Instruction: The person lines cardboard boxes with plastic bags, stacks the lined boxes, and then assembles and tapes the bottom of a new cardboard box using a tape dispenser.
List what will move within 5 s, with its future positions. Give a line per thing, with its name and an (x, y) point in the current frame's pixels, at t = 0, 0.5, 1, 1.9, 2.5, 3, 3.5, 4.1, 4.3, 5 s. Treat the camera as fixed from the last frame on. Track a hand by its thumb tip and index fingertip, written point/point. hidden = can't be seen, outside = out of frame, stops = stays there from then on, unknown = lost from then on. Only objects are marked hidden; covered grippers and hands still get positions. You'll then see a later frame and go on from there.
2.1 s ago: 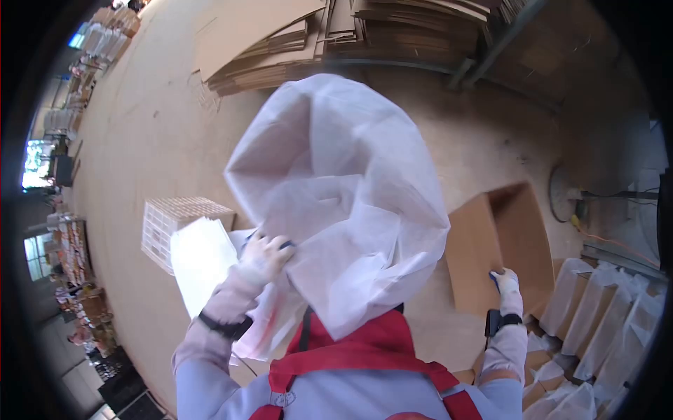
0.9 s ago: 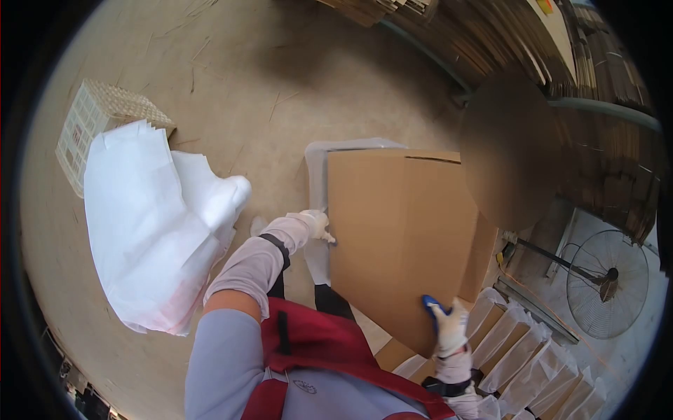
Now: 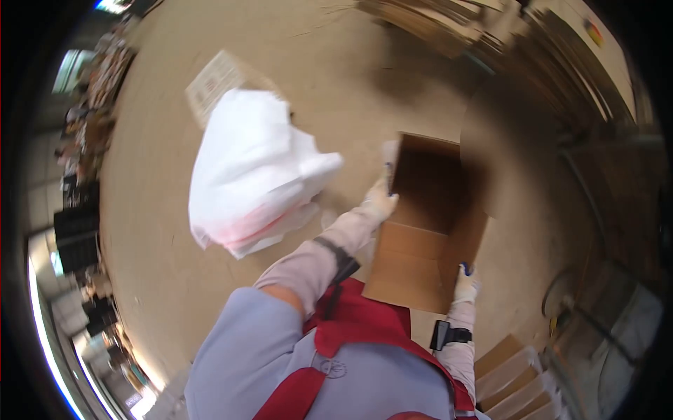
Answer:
white plastic liner bag with pink stripe: (252, 173) (242, 169) (229, 168) (233, 173) (511, 255) (411, 235) (447, 223) (443, 178) (455, 159) (418, 214)
lined brown cardboard box: (363, 205) (336, 207) (336, 207) (336, 207) hidden hidden hidden hidden hidden hidden
left hand: (396, 195)/(384, 169) (241, 209)/(244, 197) (228, 191)/(240, 186) (256, 205)/(258, 192) (452, 299)/(466, 281) (402, 229)/(406, 226) (370, 205)/(374, 204) (360, 195)/(360, 196) (365, 221)/(366, 211) (327, 285)/(343, 283)
right hand: (461, 264)/(466, 264) (412, 262)/(427, 246) (283, 171)/(286, 167) (284, 180)/(313, 132) (509, 303)/(534, 269) (453, 245)/(449, 234) (517, 240)/(512, 229) (498, 234)/(499, 233) (484, 204)/(494, 179) (439, 321)/(437, 316)

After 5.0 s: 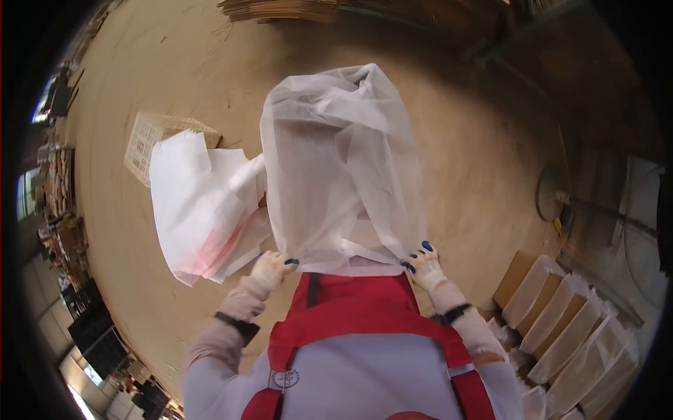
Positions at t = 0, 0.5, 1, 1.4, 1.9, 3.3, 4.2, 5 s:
open brown cardboard box: (342, 184) (344, 175) (402, 290) (399, 323) (413, 320) hidden hidden hidden
white plastic liner bag with pink stripe: (342, 173) (345, 163) (406, 281) (407, 320) (417, 313) hidden hidden hidden
left hand: (282, 271)/(296, 264) (301, 197)/(296, 195) (361, 270)/(356, 263) (344, 271)/(351, 249) (178, 154)/(180, 153) outside unknown
right hand: (409, 266)/(405, 262) (385, 214)/(390, 210) (377, 338)/(377, 338) (356, 338)/(355, 337) (397, 307)/(409, 307) unknown

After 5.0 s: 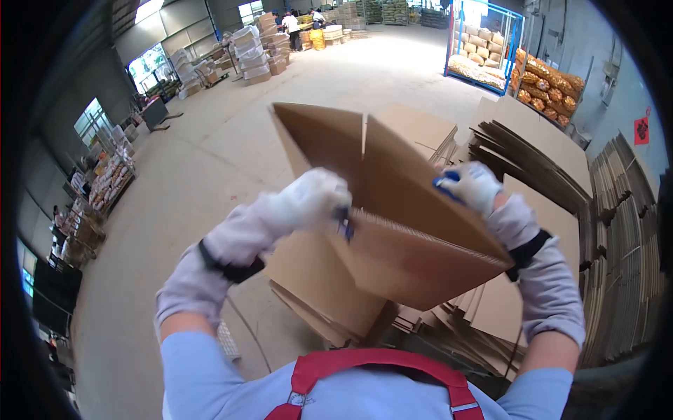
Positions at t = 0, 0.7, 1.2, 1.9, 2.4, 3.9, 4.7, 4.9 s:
folding cardboard box blank: (384, 205) (348, 237) (339, 233) (344, 244) (340, 238) (340, 259) (336, 249) (343, 246)
blue and orange tape dispenser: (447, 178) (406, 167) (389, 159) (355, 184) (325, 206) (327, 224) (400, 313) (406, 297)
left hand: (343, 228)/(338, 214) (353, 278)/(336, 273) (289, 219)/(289, 210) (305, 166)/(292, 153) (273, 155)/(279, 164) (301, 169)/(293, 171) (342, 217)/(347, 190) (278, 181)/(266, 176)
right hand: (438, 181)/(446, 177) (401, 175)/(410, 176) (379, 164)/(391, 167) (356, 201)/(348, 191) (329, 217)/(323, 212) (343, 228)/(335, 227) (407, 314)/(395, 308) (392, 293)/(393, 292)

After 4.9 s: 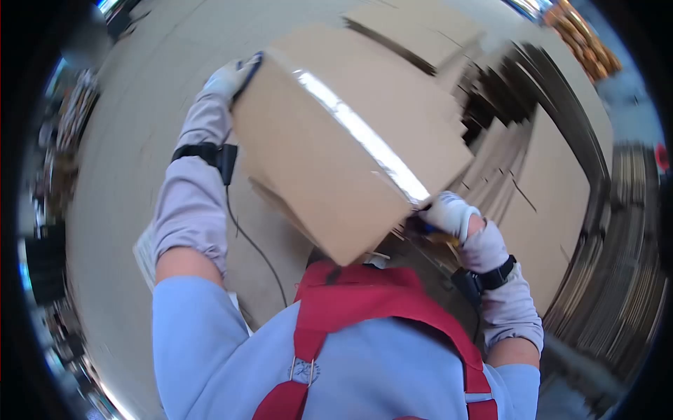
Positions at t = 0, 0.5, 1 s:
folding cardboard box blank: (347, 142) (230, 292) hidden
blue and orange tape dispenser: (429, 226) (300, 193) (377, 211)
left hand: (264, 57)/(246, 53) (180, 352)/(183, 357) (262, 190)/(237, 170)
right hand: (421, 227)/(419, 221) (303, 212)/(307, 207) (377, 210)/(369, 205)

